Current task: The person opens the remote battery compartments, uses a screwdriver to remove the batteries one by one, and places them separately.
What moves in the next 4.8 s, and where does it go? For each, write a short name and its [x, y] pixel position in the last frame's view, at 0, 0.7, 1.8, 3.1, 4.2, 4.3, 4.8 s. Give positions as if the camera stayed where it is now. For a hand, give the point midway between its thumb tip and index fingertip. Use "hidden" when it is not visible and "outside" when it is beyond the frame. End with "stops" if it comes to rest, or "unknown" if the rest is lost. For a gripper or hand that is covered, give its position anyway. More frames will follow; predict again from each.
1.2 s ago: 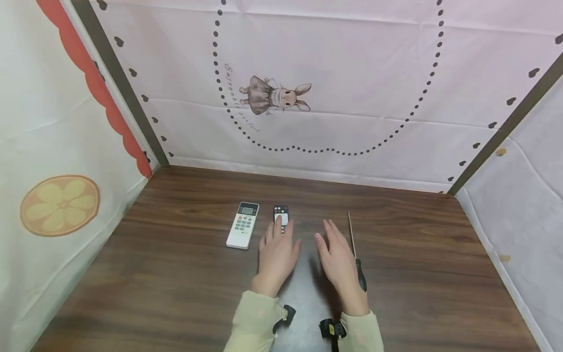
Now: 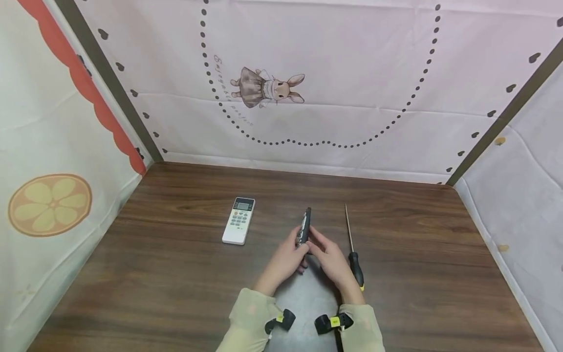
black battery cover: hidden [293, 251] hidden [306, 247] [312, 239] [313, 238] [317, 241]
right hand: [296, 232] [289, 242] [290, 240] [292, 240] [298, 231] stops

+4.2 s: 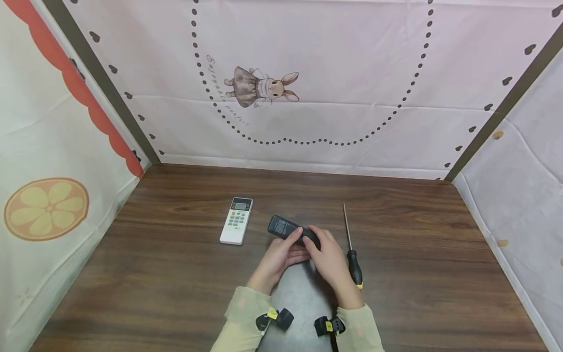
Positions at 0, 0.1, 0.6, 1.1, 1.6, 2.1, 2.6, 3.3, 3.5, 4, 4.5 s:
black battery cover: [310, 238] [310, 237] [314, 240] [314, 241] [313, 239] [313, 239] [309, 238] [313, 238] [316, 238] [320, 231] [330, 235]
right hand: [295, 230] [295, 229] [299, 232] [298, 235] [298, 233] [299, 232] [292, 231] [295, 234] [298, 233] [312, 228] [324, 227]

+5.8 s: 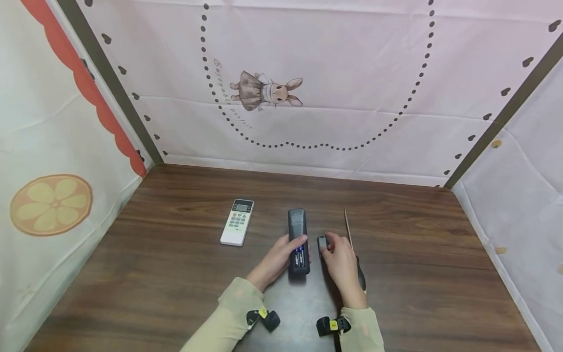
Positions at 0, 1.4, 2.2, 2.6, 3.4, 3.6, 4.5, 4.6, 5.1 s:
black remote control: [298, 242] [294, 237] [289, 229] [285, 226] [283, 223] [282, 223] [278, 221] stops
black and yellow screwdriver: [354, 254] [352, 255] [344, 255] [338, 255] [340, 265] [342, 264] [351, 255] [349, 256] [342, 254]
left hand: [295, 236] [288, 228] [280, 222] [275, 218] [278, 221] [276, 221] [270, 218] stops
right hand: [313, 240] [334, 246] [330, 248] [317, 255] [315, 258] [317, 260] [341, 254] [340, 254] [334, 255]

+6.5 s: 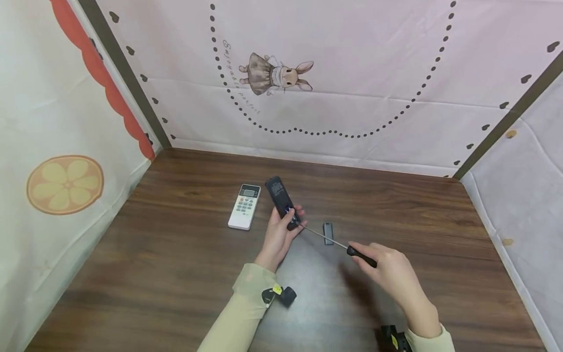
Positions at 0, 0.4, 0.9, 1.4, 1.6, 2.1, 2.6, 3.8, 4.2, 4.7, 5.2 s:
black and yellow screwdriver: [348, 249] [342, 250] [339, 247] [341, 244] stops
right hand: [339, 251] [334, 251] [331, 248] [333, 245] stops

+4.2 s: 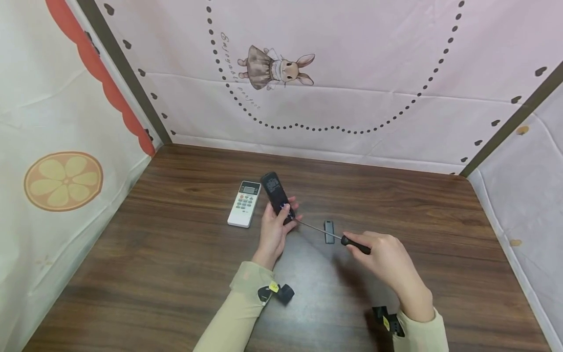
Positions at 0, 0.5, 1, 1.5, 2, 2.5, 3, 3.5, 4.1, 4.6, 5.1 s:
black and yellow screwdriver: [341, 240] [340, 239] [338, 240] [339, 240] [339, 241] [338, 239] [339, 237] [337, 240] [330, 245] [330, 244] [332, 239]
right hand: [334, 240] [332, 240] [331, 242] [330, 241] [332, 242] [331, 240] [331, 237] [330, 241] [324, 246] [323, 245] [324, 241]

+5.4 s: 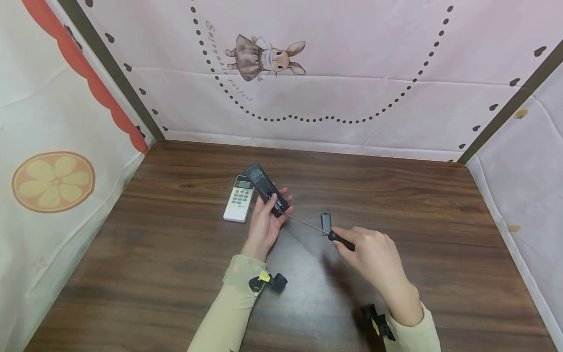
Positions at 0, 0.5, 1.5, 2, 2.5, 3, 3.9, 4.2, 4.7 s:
black remote control: [267, 190] [273, 189] [275, 189] [272, 189] [269, 187] [266, 180] [265, 178] [264, 178] [275, 181]
left hand: [262, 190] [269, 190] [271, 191] [270, 190] [268, 193] [264, 191] [267, 191] [265, 191] [275, 193]

